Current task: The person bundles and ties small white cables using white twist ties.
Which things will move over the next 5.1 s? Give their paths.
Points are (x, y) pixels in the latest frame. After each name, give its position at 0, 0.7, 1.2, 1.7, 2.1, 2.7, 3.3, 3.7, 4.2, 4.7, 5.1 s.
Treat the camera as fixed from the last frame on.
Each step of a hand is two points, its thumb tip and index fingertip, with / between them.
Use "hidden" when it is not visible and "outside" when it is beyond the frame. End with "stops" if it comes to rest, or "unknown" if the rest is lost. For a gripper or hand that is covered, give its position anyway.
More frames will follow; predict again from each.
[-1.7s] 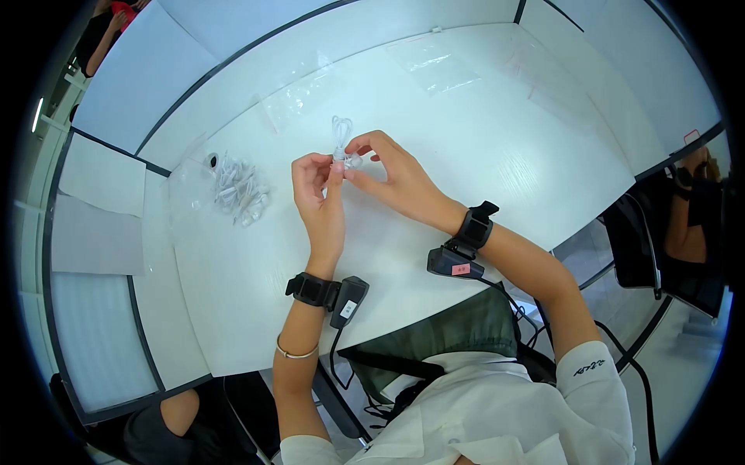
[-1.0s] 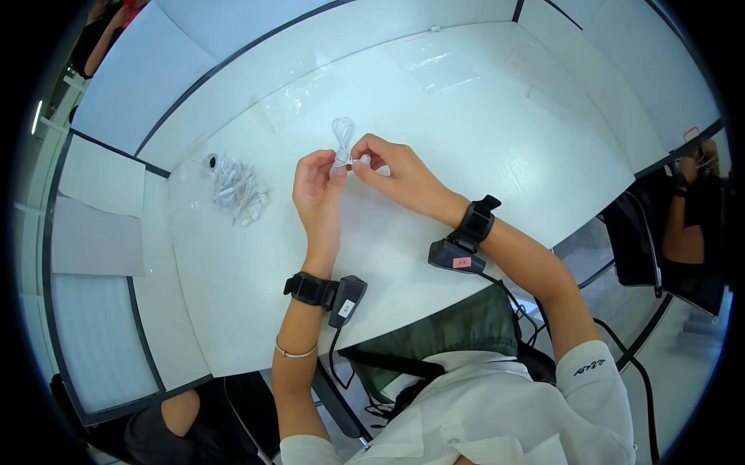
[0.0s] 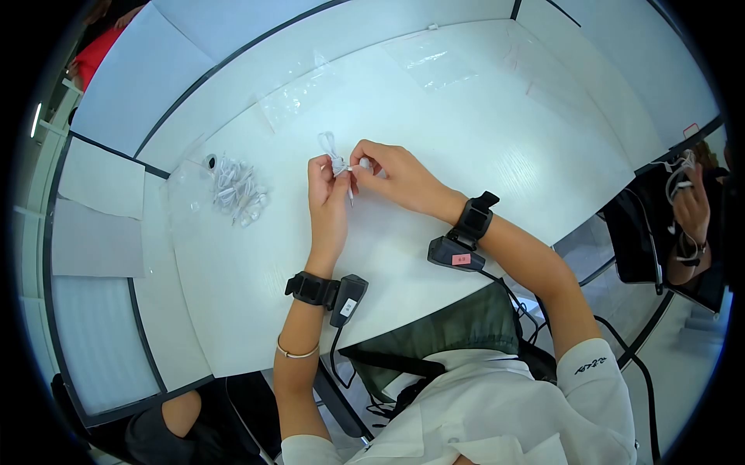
left hand: (345, 172)/(338, 158) (338, 171)/(345, 157) (348, 170)/(342, 158) (343, 175)/(343, 156) (327, 170)/(343, 154) (334, 161)/(345, 155) (342, 165)/(342, 152) (346, 169)/(346, 153) (331, 164)/(342, 156) (325, 162)/(338, 167) (324, 164)/(336, 168)

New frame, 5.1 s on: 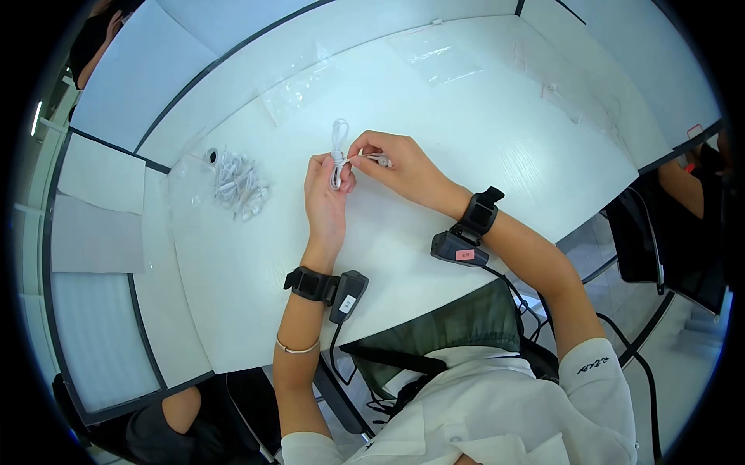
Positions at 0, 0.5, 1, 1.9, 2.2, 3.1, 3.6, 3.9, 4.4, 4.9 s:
coiled white earphone cable: (339, 156) (333, 155) (333, 156) (334, 156) (336, 156) (329, 157) (321, 158) (318, 158) (334, 157) (345, 154)
left hand: (326, 158)/(338, 161) (320, 160)/(329, 153) (320, 159)/(331, 158) (333, 171)/(335, 156) (333, 170)/(333, 156) (322, 154)/(333, 158) (312, 154)/(325, 158) (309, 154)/(323, 160) (326, 152)/(335, 156) (355, 162)/(347, 149)

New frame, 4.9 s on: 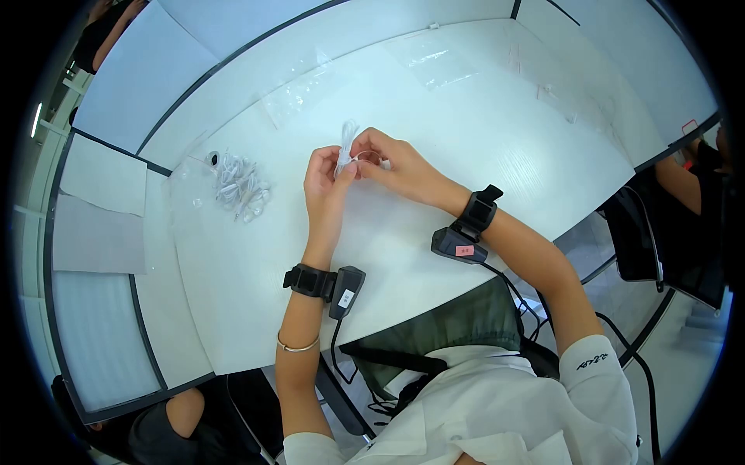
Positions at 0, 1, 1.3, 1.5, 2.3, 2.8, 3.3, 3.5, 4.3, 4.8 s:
left hand: (354, 162)/(346, 150) (354, 161)/(341, 145) (354, 158)/(351, 152) (349, 155)/(349, 154) (344, 154)/(351, 158) (357, 165)/(348, 150) (357, 165)/(346, 154) (350, 166)/(343, 158) (326, 158)/(332, 148) (334, 163)/(343, 146)
right hand: (359, 167)/(356, 156) (362, 155)/(362, 155) (360, 160)/(359, 159) (359, 161)/(358, 161) (362, 155)/(368, 154) (368, 158)/(360, 145) (364, 159)/(362, 142) (363, 157)/(361, 142) (360, 168)/(363, 165) (358, 166)/(357, 157)

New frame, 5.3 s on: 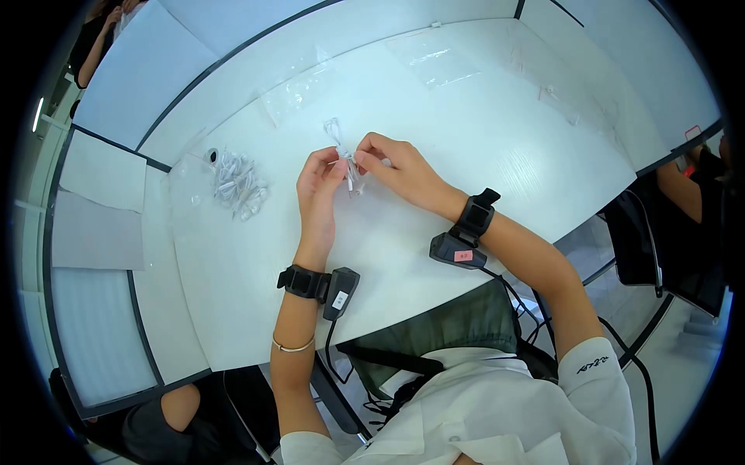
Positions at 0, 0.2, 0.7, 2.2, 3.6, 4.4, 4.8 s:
left hand: (341, 161)/(341, 151) (342, 161)/(339, 149) (349, 166)/(343, 155) (355, 168)/(344, 155) (352, 170)/(346, 158) (337, 161)/(336, 146) (334, 161)/(336, 148)

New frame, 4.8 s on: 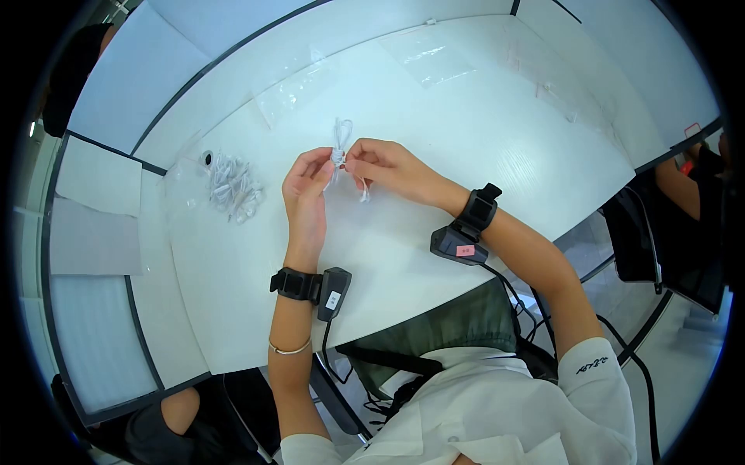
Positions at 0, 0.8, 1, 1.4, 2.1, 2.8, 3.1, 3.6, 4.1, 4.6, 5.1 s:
right hand: (351, 168)/(352, 173) (354, 167)/(357, 164) (354, 169)/(357, 163) (359, 165)/(361, 162) (356, 163)/(357, 163) (363, 163)/(360, 165) (353, 164)/(355, 166) (352, 165)/(355, 164) (355, 158)/(355, 148) (354, 166)/(357, 158) (356, 169)/(359, 163)

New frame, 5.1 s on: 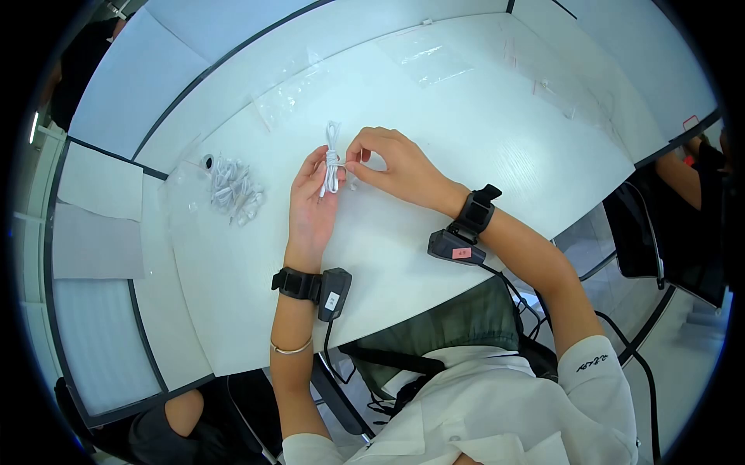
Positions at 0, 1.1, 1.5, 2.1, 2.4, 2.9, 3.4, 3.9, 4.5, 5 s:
left hand: (320, 165)/(328, 147) (330, 166)/(337, 152) (325, 164)/(334, 150) (321, 168)/(329, 153) (323, 169)/(329, 153) (326, 162)/(336, 152) (339, 162)/(343, 157) (338, 164)/(338, 155) (329, 160)/(342, 151) (335, 161)/(340, 150)

